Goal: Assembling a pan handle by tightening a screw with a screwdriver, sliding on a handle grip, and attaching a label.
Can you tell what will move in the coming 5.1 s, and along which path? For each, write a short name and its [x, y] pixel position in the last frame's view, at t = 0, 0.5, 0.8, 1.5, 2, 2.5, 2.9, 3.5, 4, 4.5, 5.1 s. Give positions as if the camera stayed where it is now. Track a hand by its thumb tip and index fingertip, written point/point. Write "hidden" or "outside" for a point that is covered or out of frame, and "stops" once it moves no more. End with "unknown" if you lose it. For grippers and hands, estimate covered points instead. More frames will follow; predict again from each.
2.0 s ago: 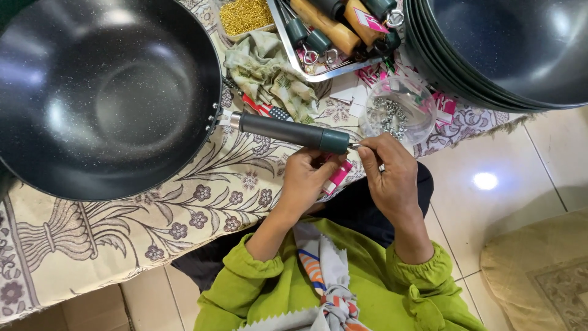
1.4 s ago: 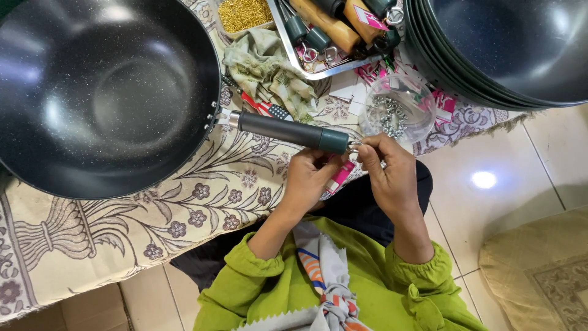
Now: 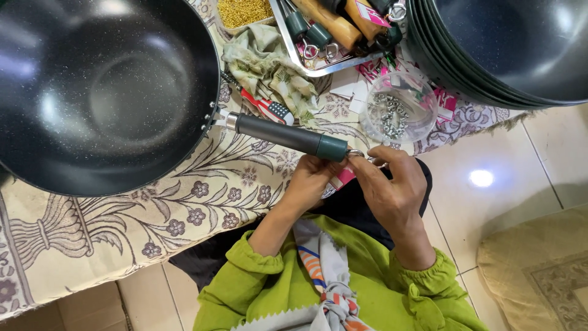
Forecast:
pink and white label tag with gold chain: [344, 177] [342, 181] [345, 178] [331, 146] [347, 153] [365, 161] hidden hidden hidden hidden [361, 161]
left hand: [347, 152]/[348, 163] [344, 174]/[332, 167] [335, 165]/[336, 166] [320, 181]/[326, 179] [344, 189]/[348, 190] [342, 179]/[346, 174] [341, 179]/[337, 159] [351, 186]/[340, 165] [356, 183]/[352, 173] [352, 173]/[351, 169] [341, 173]/[342, 169]
right hand: [356, 157]/[356, 159] [348, 163]/[353, 160] [348, 165]/[352, 162] [348, 170]/[350, 167] [348, 179]/[351, 176] [343, 181]/[353, 181] [349, 174]/[342, 172] [349, 173]/[343, 181] [348, 176]/[352, 181] [354, 176]/[361, 173] [344, 178]/[362, 176]

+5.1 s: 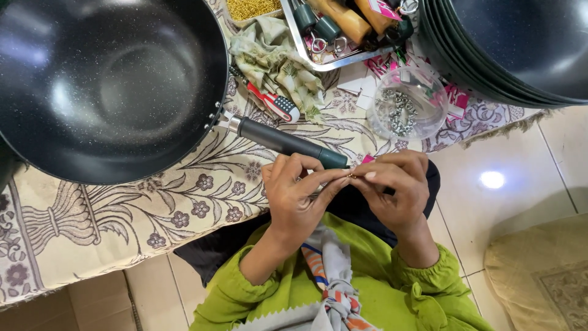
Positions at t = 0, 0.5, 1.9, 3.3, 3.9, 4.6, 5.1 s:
left hand: [346, 172]/[347, 168] [349, 174]/[347, 176] [349, 171]/[347, 168] [355, 169]/[356, 168] [354, 169]/[352, 169] [360, 163]/[354, 166] [353, 163]/[350, 167]
right hand: [350, 177]/[368, 176] [356, 183]/[357, 185] [354, 172]/[356, 168] [360, 171]/[364, 169] [360, 174]/[365, 172] stops

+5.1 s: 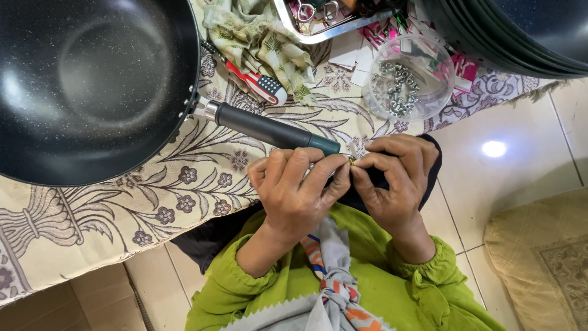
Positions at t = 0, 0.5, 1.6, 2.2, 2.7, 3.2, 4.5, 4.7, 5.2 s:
black speckled wok with dark green handle: [101, 76] [101, 76] [101, 76] [101, 76] [101, 76] [101, 76] [82, 66] [82, 61] [97, 64]
pink and white label tag with gold chain: hidden hidden hidden hidden hidden hidden hidden [220, 292] outside
left hand: [343, 156]/[341, 160] [351, 157]/[349, 159] [348, 156]/[346, 161] [347, 155]/[346, 160] [348, 155]/[344, 158] [349, 158]/[351, 156] [231, 188]/[213, 188] [188, 216]/[173, 218] [95, 252]/[82, 251]
right hand: [351, 169]/[359, 162] [357, 166]/[360, 164] [354, 173]/[359, 164] [354, 168]/[363, 163] [354, 171]/[361, 165] [367, 159]/[363, 157] [281, 218]/[277, 201] [258, 126]/[255, 100] [266, 95]/[253, 66]

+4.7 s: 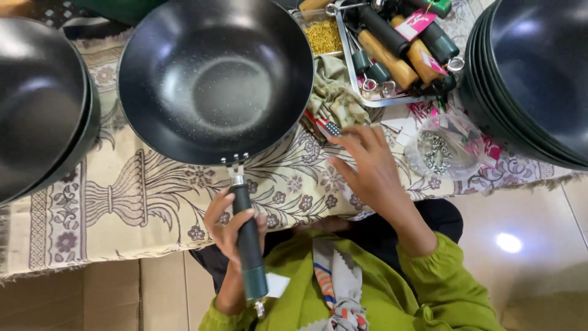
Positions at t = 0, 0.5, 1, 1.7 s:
pink and white label tag with gold chain: [276, 285] [186, 309] [181, 301] [163, 294]
screwdriver with American flag handle: [322, 125] [329, 126] [383, 168] hidden
left hand: [262, 214]/[252, 213] [182, 227]/[169, 224] [169, 226]/[160, 223] [165, 226]/[158, 221]
right hand: [330, 157]/[332, 137] [335, 137]/[331, 114] [387, 190]/[393, 170] [315, 115]/[331, 75]

